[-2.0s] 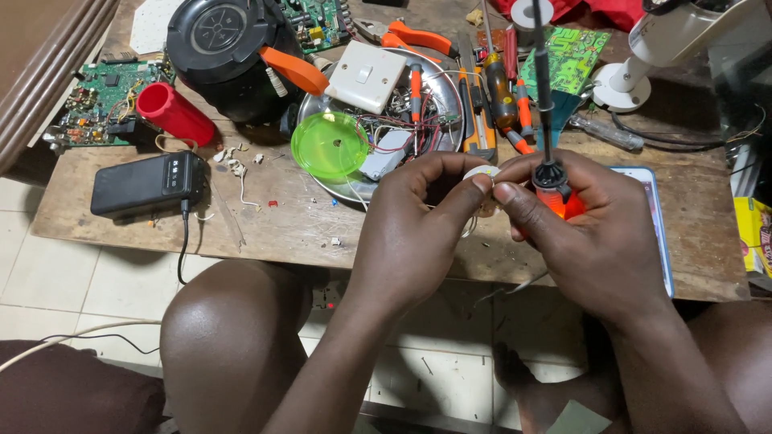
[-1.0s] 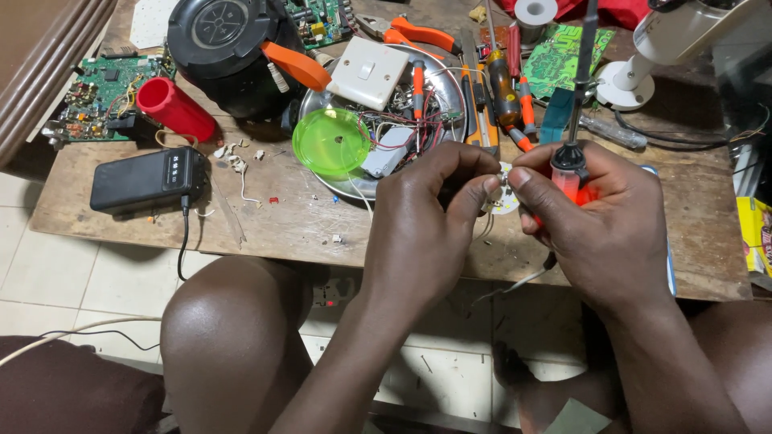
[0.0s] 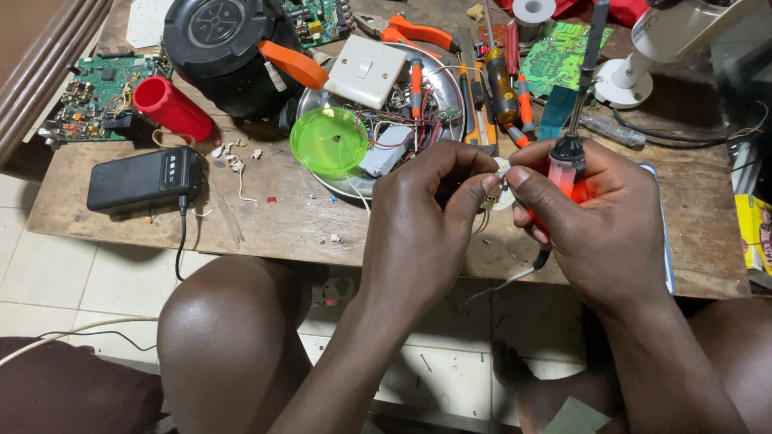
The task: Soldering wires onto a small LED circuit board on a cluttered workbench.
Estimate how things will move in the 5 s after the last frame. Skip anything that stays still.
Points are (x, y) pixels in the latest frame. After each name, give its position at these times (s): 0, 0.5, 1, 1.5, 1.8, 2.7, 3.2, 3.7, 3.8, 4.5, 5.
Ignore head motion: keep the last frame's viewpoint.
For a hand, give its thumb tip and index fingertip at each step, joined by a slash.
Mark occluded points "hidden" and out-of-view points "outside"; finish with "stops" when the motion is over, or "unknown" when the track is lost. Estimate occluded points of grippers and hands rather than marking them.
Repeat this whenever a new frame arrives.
left hand: (484, 188)/(485, 178) (482, 189)/(487, 177) (482, 189)/(486, 180) (478, 187)/(487, 180) (478, 188)/(488, 179) (483, 188)/(489, 178) (485, 190)/(491, 182) (468, 168)/(486, 150) (474, 172)/(492, 161) (490, 180)/(497, 167) (490, 180)/(497, 167)

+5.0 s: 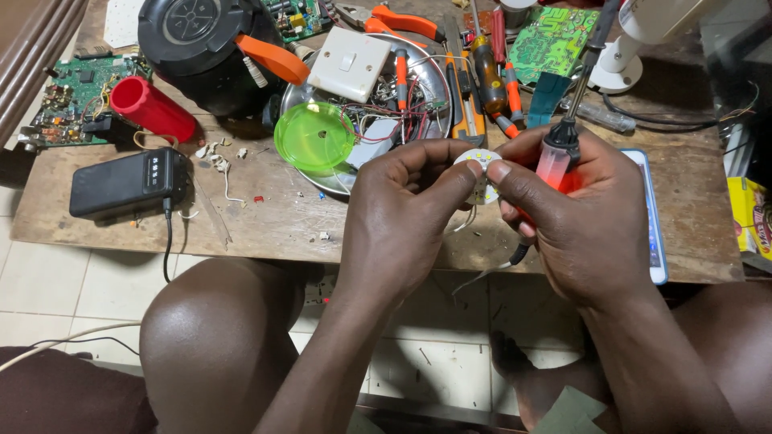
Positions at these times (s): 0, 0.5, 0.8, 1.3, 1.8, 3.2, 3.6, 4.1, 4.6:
round white LED circuit board with wires: (480, 175) (478, 175) (475, 175) (470, 173) (434, 151) (386, 135) stops
red-handled soldering iron: (561, 139) (558, 140) (554, 140) (549, 142) (523, 141) (533, 194) (532, 196) (527, 199) (525, 200)
left hand: (472, 172)/(479, 158) (471, 171)/(478, 163) (469, 171)/(478, 163) (465, 170)/(472, 161) (424, 149)/(431, 133) (382, 134)/(384, 117) (378, 136)/(382, 114) (384, 138)/(382, 111) (383, 140)/(381, 111)
right hand: (497, 177)/(508, 161) (495, 177)/(506, 162) (493, 176)/(504, 161) (490, 178)/(499, 162) (495, 170)/(482, 157) (540, 215)/(568, 265) (547, 207)/(553, 258) (541, 208)/(554, 256) (540, 211)/(521, 238)

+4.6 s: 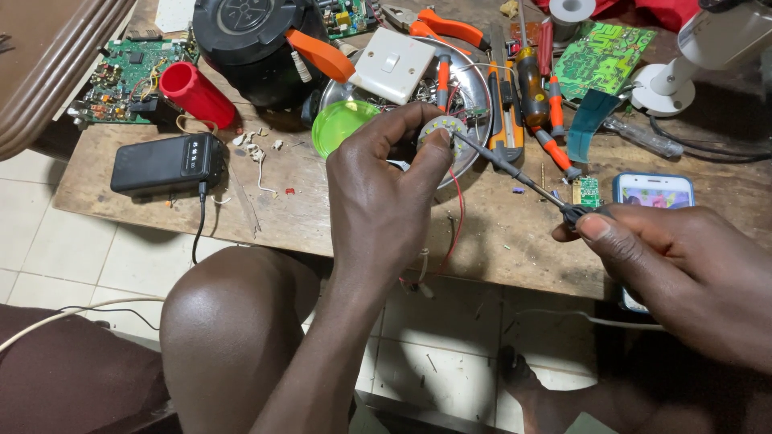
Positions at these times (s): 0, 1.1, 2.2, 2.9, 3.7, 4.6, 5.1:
right hand: (591, 230)/(564, 255) (585, 234)/(566, 262) (585, 237)/(567, 266) (585, 237)/(570, 275) (583, 237)/(577, 281) stops

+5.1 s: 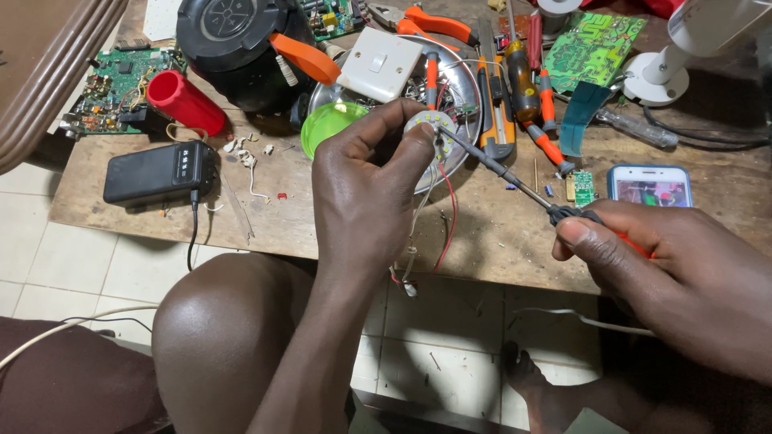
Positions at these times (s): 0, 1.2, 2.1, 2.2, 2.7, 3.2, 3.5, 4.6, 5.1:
right hand: (575, 229)/(569, 280) (580, 228)/(568, 278) (576, 232)/(568, 282) (575, 231)/(566, 282) (574, 230)/(571, 280) (570, 230)/(569, 283) (571, 233)/(567, 282) (561, 240)/(571, 267) (564, 244)/(578, 267)

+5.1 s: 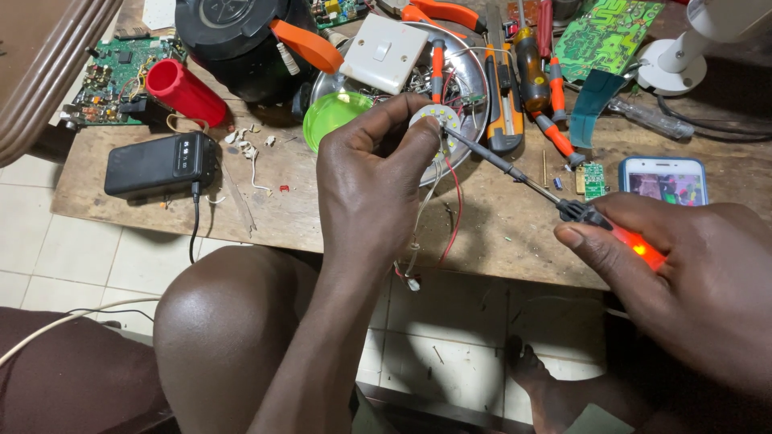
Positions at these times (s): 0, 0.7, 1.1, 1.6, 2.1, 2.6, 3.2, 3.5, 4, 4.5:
right hand: (576, 239)/(590, 263) (585, 241)/(587, 264) (583, 241)/(592, 257) (583, 241)/(594, 258) (585, 241)/(587, 257) (588, 240)/(592, 251) (590, 240)/(600, 268) (588, 242)/(602, 252) (583, 239)/(605, 239) (582, 237)/(605, 228)

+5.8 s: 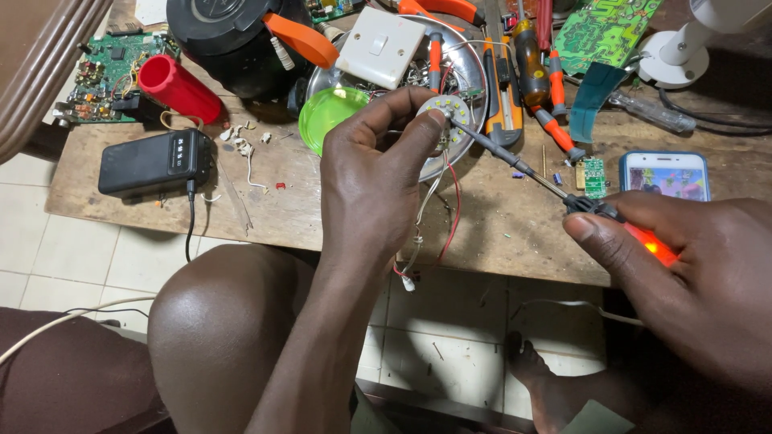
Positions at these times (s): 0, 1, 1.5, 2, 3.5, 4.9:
right hand: (583, 228)/(592, 257) (583, 233)/(592, 262) (583, 232)/(593, 265) (582, 232)/(593, 267) (583, 233)/(594, 240) (592, 235)/(599, 269)

